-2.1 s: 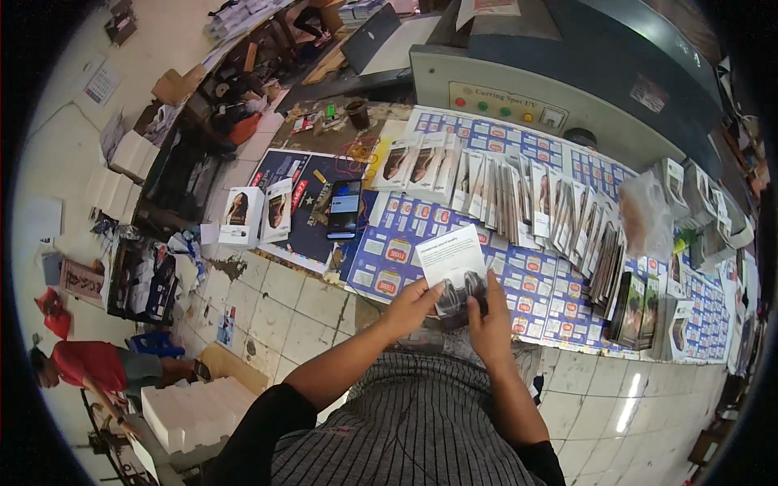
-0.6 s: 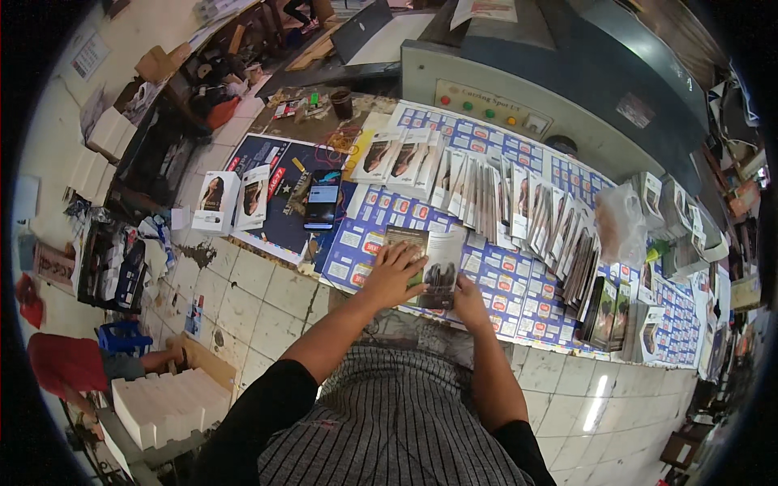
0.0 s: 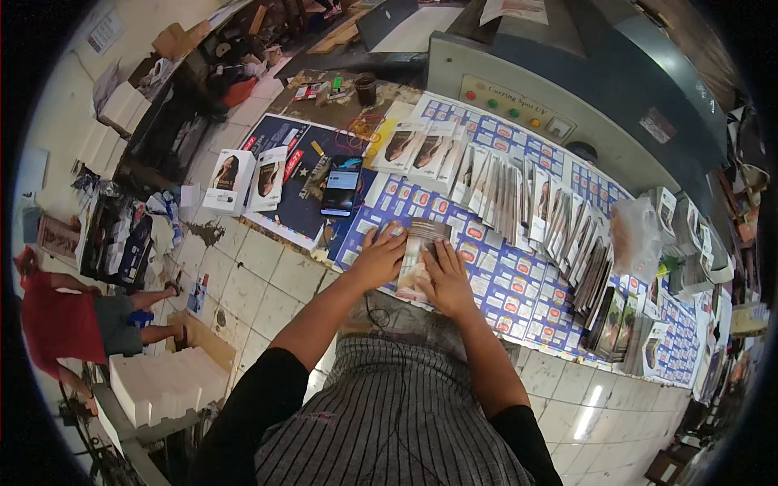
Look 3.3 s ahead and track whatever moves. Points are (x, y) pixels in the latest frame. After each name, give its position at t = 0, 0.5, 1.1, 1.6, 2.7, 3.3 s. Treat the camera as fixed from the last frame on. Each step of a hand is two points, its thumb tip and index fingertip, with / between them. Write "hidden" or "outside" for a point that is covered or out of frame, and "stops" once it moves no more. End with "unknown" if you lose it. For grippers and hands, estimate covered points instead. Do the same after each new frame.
left hand: (399, 256)/(406, 236) (399, 278)/(410, 241) (398, 280)/(410, 244) stops
right hand: (418, 275)/(426, 248) (420, 277)/(432, 246) (417, 275)/(434, 244) (419, 275)/(435, 244) (457, 260)/(462, 238) (455, 281)/(451, 261)

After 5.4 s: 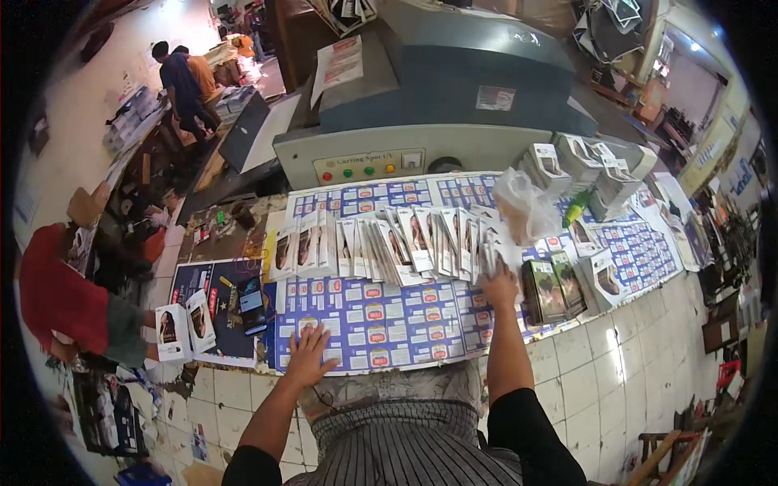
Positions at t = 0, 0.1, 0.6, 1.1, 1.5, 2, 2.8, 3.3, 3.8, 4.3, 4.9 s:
printed headphone packaging sleeve: (498, 255) (479, 252) (486, 244) hidden hidden hidden hidden hidden hidden hidden hidden
printed headphone packaging sleeve: (542, 292) (542, 292) (542, 292) (542, 292) (531, 292) (356, 322) (353, 347) (342, 332) (309, 350) (337, 345) (342, 344)
left hand: (339, 360)/(326, 330) (337, 360)/(324, 331) (342, 359)/(330, 331) (346, 355)/(336, 326) (340, 356)/(330, 327) (364, 330)/(375, 324) (346, 353)/(371, 336) (344, 335)/(356, 326) (300, 335)/(325, 323) (331, 345)/(317, 336) (359, 356)/(350, 330)
right hand: (476, 272)/(498, 253) (458, 269)/(480, 251) (477, 258)/(506, 245) (502, 247)/(525, 237) (541, 313)/(547, 299) (381, 353)/(385, 324) (391, 332)/(387, 316) (377, 330)/(379, 301) (349, 341)/(349, 336) (377, 331)/(381, 327) (380, 336)/(381, 322)

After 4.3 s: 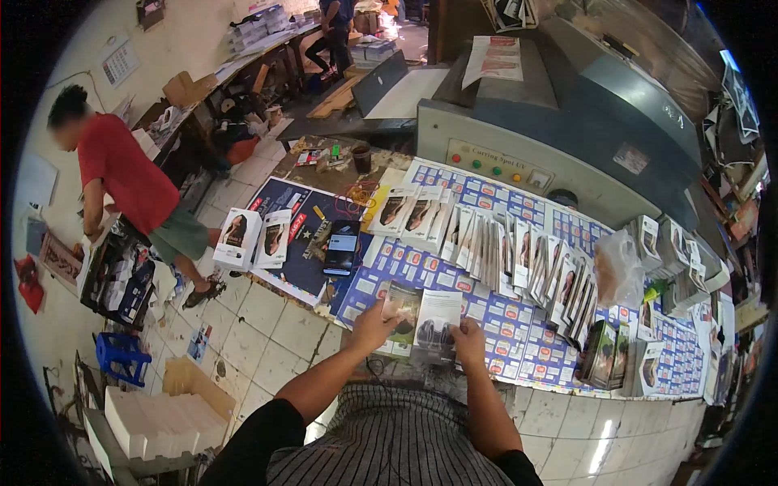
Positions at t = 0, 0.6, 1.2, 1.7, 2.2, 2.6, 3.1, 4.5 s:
left hand: (400, 318)/(390, 303) (422, 339)/(425, 312) (423, 335)/(433, 310) (396, 318)/(403, 303) (400, 335)/(409, 303) stops
right hand: (451, 324)/(455, 322) (450, 330)/(457, 317) (437, 322)/(443, 303) (418, 326)/(427, 301) (422, 324)/(437, 300) (418, 326)/(435, 300) (418, 325)/(435, 299) (418, 318)/(434, 295)

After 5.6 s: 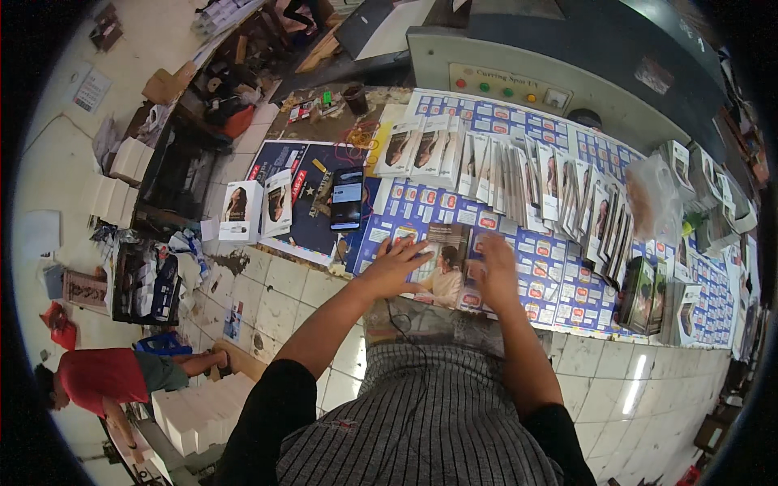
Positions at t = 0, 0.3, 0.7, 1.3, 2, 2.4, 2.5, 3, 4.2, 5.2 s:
printed headphone packaging sleeve: (441, 264) (443, 262) (445, 262) (441, 262) (445, 260) (617, 235) (639, 220) hidden hidden hidden
printed headphone packaging sleeve: (638, 294) (638, 294) (638, 294) (638, 294) (638, 294) (638, 294) (638, 294) (638, 292) (461, 248) (447, 254)
left hand: (420, 287)/(432, 251) (420, 288)/(435, 253) (419, 288)/(435, 255) (415, 287)/(433, 252) (417, 286)/(429, 254) (413, 284)/(415, 241) (415, 284)/(416, 241) (420, 285)/(421, 247) (442, 258)/(457, 250) (433, 263)/(444, 258)
right hand: (476, 262)/(492, 235) (515, 270)/(531, 249) (471, 285)/(472, 261) (473, 276)/(464, 259) (446, 266)/(460, 256) (598, 249)/(613, 229) (625, 248)/(639, 232) (625, 305)/(634, 302) (486, 280)/(493, 258) (473, 276)/(483, 269)

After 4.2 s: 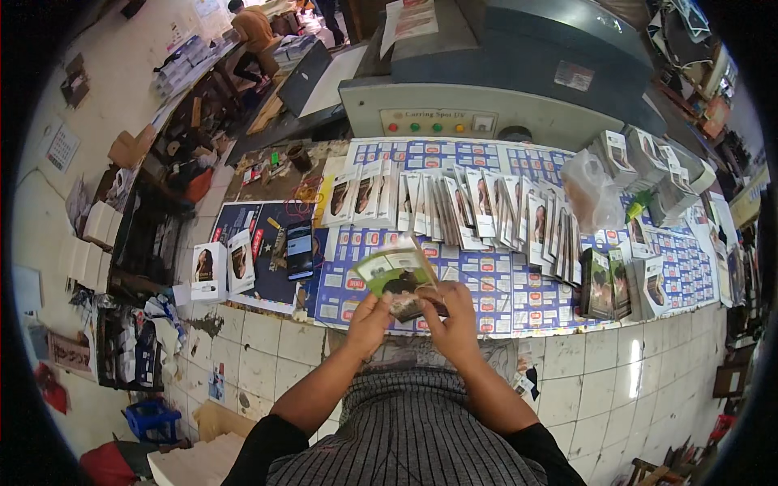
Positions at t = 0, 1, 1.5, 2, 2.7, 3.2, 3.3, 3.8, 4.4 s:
printed headphone packaging sleeve: (401, 279) (391, 287) (381, 288) (398, 298) (417, 293) (403, 292) (401, 295) (396, 295) (394, 296)
left hand: (387, 291)/(400, 282) (381, 297)/(391, 292) (349, 293)/(379, 282) (378, 299)/(373, 288) (420, 314)/(415, 285) (395, 309)/(394, 282) (383, 304)/(382, 280) (378, 300)/(376, 275) unknown
right hand: (429, 303)/(431, 282) (417, 302)/(425, 294) (414, 299)/(419, 290) (427, 297)/(429, 287) (457, 284)/(440, 284) (408, 307)/(410, 280) (405, 307)/(408, 280) (388, 309)/(396, 280) (400, 296)/(407, 271)

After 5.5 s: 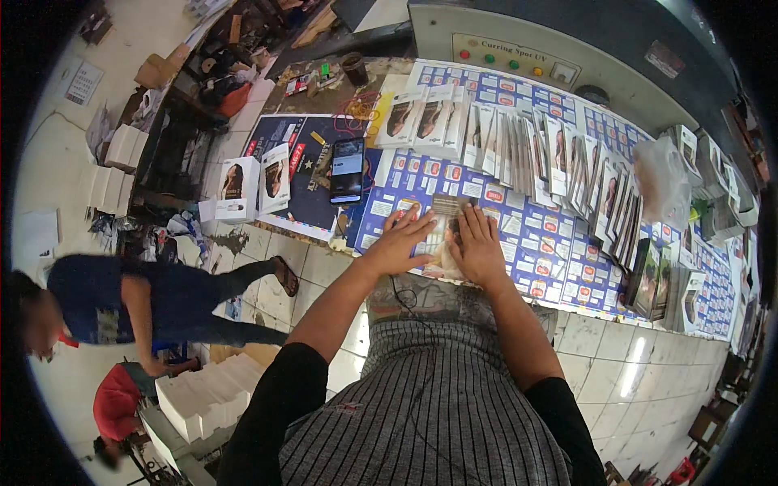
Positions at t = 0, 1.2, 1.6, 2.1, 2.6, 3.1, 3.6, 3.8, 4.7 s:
printed headphone packaging sleeve: (446, 236) (447, 238) (445, 236) (444, 233) (636, 228) (640, 242) hidden hidden hidden
printed headphone packaging sleeve: (647, 276) (647, 276) (647, 276) (647, 276) (647, 276) (647, 278) (647, 280) (614, 261) (484, 230)
left hand: (430, 257)/(433, 220) (428, 259)/(439, 228) (427, 257)/(438, 226) (422, 256)/(428, 223) (429, 255)/(429, 220) (430, 258)/(430, 224) (426, 252)/(427, 221) (454, 258)/(456, 231) (455, 237)/(462, 238)

